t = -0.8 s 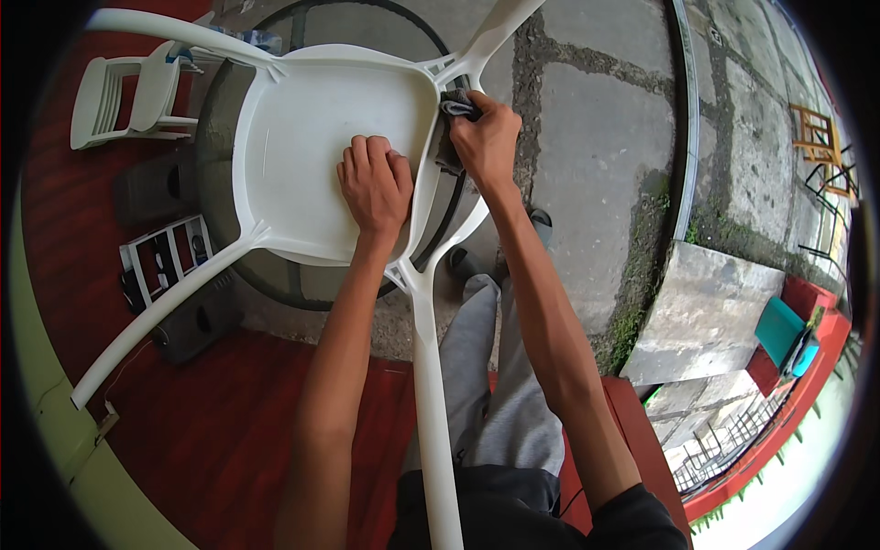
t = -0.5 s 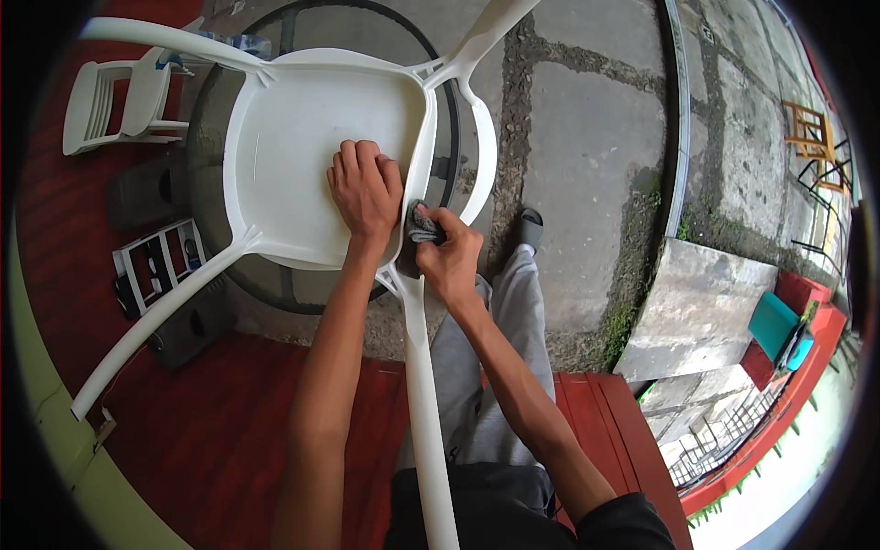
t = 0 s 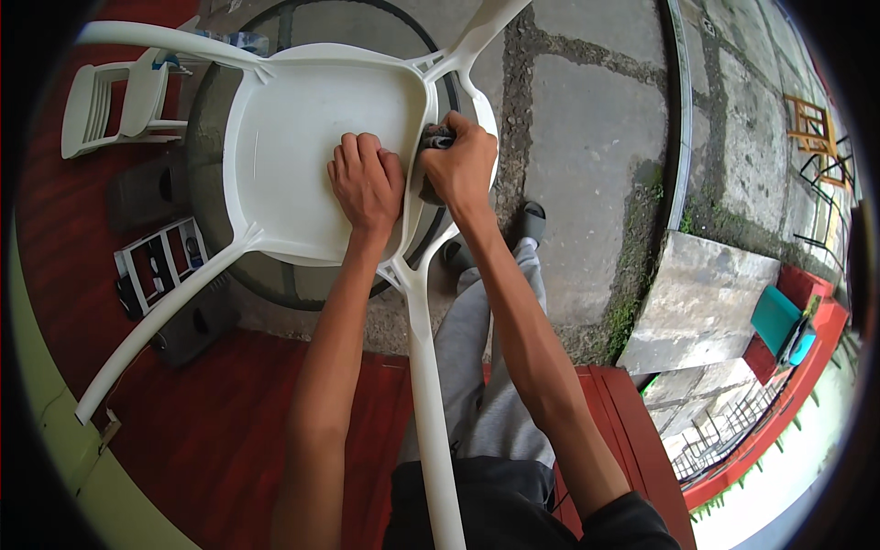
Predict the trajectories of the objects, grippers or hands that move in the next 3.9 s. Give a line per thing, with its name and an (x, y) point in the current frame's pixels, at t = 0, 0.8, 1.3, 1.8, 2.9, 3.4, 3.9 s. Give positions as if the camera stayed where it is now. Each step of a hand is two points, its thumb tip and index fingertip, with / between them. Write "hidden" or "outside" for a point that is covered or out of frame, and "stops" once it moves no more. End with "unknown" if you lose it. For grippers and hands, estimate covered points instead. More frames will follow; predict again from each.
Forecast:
dark grey cleaning cloth: (436, 146) (438, 125) (429, 89) (411, 176) (424, 179) (442, 83) (418, 202)
right hand: (438, 148)/(441, 138) (431, 121)/(437, 112) (436, 107)/(421, 73) (426, 194)/(403, 175) (426, 182)/(432, 172) (443, 94)/(452, 80) (428, 210)/(423, 193)

